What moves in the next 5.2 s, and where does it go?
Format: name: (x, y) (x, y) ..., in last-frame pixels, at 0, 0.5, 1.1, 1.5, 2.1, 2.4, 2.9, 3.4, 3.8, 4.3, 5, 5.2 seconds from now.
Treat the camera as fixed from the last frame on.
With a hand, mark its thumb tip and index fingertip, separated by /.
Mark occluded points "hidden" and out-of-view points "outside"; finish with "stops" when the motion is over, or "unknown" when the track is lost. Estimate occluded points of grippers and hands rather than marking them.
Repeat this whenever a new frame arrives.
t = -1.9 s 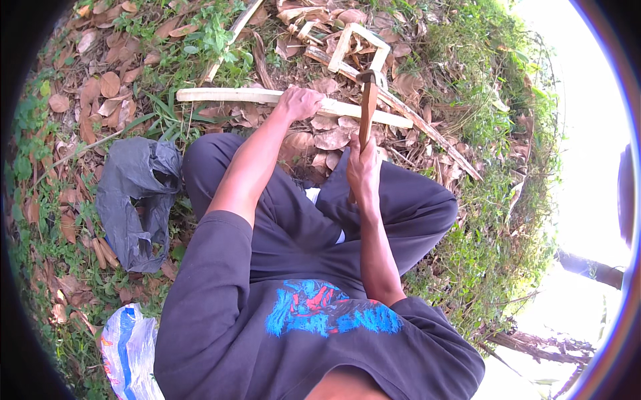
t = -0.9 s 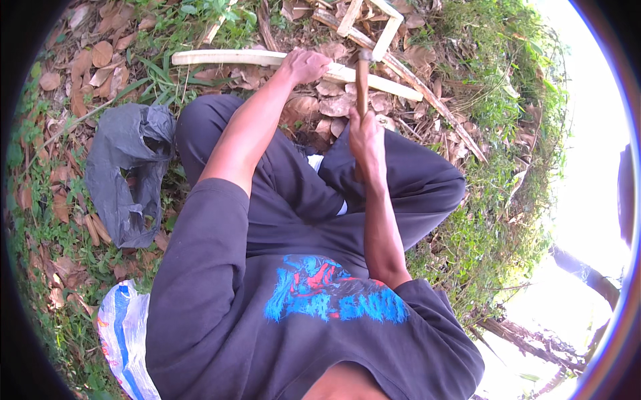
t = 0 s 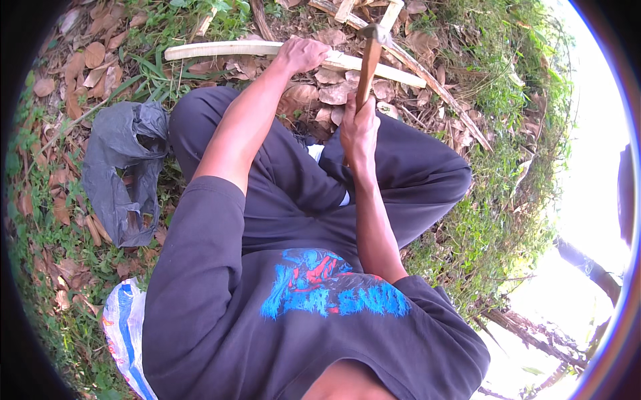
hammer with wooden handle: (366, 80) (365, 94) (350, 89) (371, 82) (372, 91) (367, 88) (365, 87) (363, 60) (341, 73) (339, 74) (397, 111) (390, 108)
long pale wooden strip: (245, 47) (249, 52) (247, 48) (247, 48) (244, 51) (247, 50) (247, 51) (255, 49) outside (346, 7) (293, 51) (281, 56)
left hand: (325, 55)/(328, 51) (328, 54)/(330, 51) (327, 53)/(330, 51) (326, 55)/(328, 52) (327, 53)/(325, 48) (328, 56)/(328, 49) (325, 57)/(326, 53) (317, 65)/(326, 52) outside outside (354, 59)/(357, 45) (342, 68)/(346, 54)
right hand: (351, 93)/(355, 107) (354, 102)/(356, 118) (343, 98)/(351, 110) (357, 95)/(364, 107) (362, 103)/(365, 115) (359, 102)/(366, 109) (358, 102)/(366, 111) (348, 67)/(352, 76) (331, 83)/(335, 87) (330, 82)/(332, 85) (385, 113)/(381, 120) (380, 111)/(375, 120)

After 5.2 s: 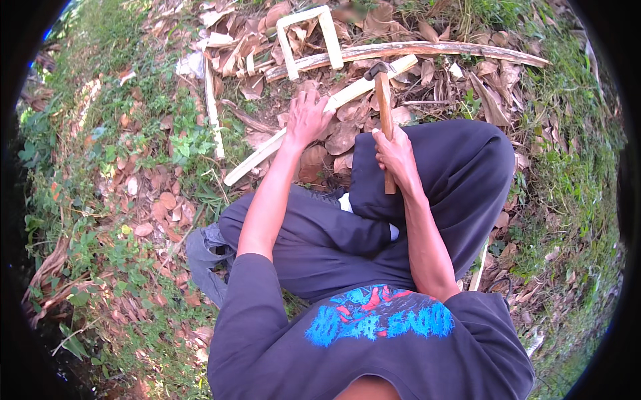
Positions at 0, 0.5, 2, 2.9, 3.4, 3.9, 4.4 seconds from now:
hammer with wooden handle: (386, 118) (356, 122) (355, 127) (357, 112) (367, 127) (353, 130) (364, 131)
right hand: (376, 130)/(381, 139) (354, 142)/(370, 144) (355, 146)/(371, 147) (351, 137)/(367, 140) (364, 146)/(380, 150) (355, 149)/(369, 148) (358, 152)/(373, 161)

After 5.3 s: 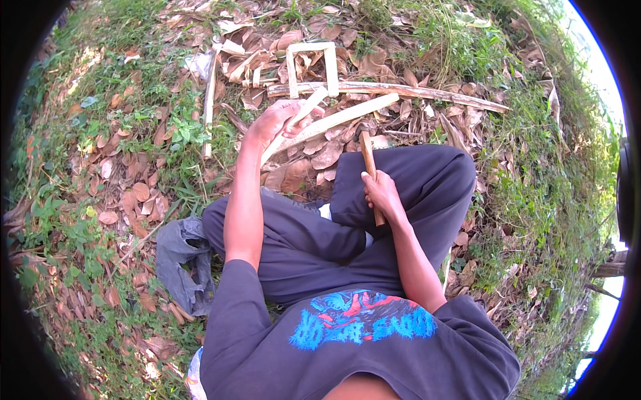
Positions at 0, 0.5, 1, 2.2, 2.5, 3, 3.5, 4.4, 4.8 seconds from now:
hammer with wooden handle: (371, 170) (373, 170) (370, 166) (353, 128) (352, 126) (353, 150) (346, 146) (347, 145) (347, 133)
long pale wooden strip: (277, 143) (268, 140) (267, 147) stops
left hand: (303, 104)/(319, 114) (319, 121)/(316, 113) (328, 133)/(321, 117) stops
right hand: (363, 173)/(367, 183) (367, 173)/(370, 185) (363, 174)/(367, 185) (348, 147)/(359, 150) (345, 148)/(357, 149) (348, 160)/(359, 165) (342, 162)/(355, 167) (342, 155)/(355, 160) (339, 154)/(351, 157)

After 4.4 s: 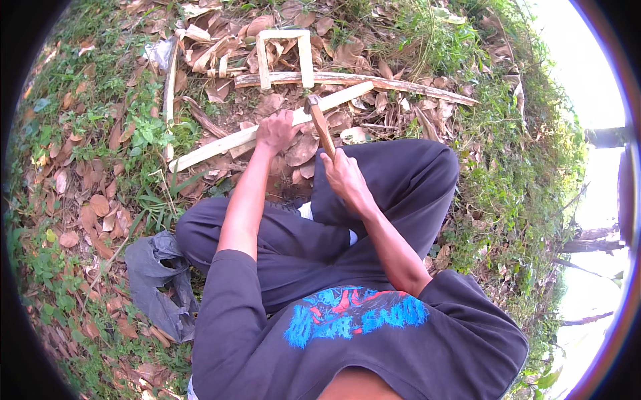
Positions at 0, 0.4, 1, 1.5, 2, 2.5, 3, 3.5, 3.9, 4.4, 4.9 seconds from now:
hammer with wooden handle: (327, 141) (330, 130) (340, 130) (388, 143) (359, 149) (358, 153) (358, 152) (366, 152) (332, 134) stops
long pale wooden strip: (229, 142) (229, 141) (231, 140) (231, 141) (240, 145) (245, 151) (235, 147) stops
left hand: (302, 122)/(287, 114) (302, 124)/(287, 115) (302, 124)/(288, 116) (293, 122)/(287, 113) (272, 105)/(269, 116) (274, 112)/(271, 124) (286, 120)/(282, 107) (300, 127)/(287, 109) stops
right hand: (322, 152)/(334, 157) (322, 152)/(334, 155) (333, 148)/(343, 152) (379, 150)/(381, 162) (358, 158)/(360, 172) (356, 160)/(358, 170) (357, 161)/(359, 171) (365, 164)/(368, 173) (327, 150)/(339, 156) stops

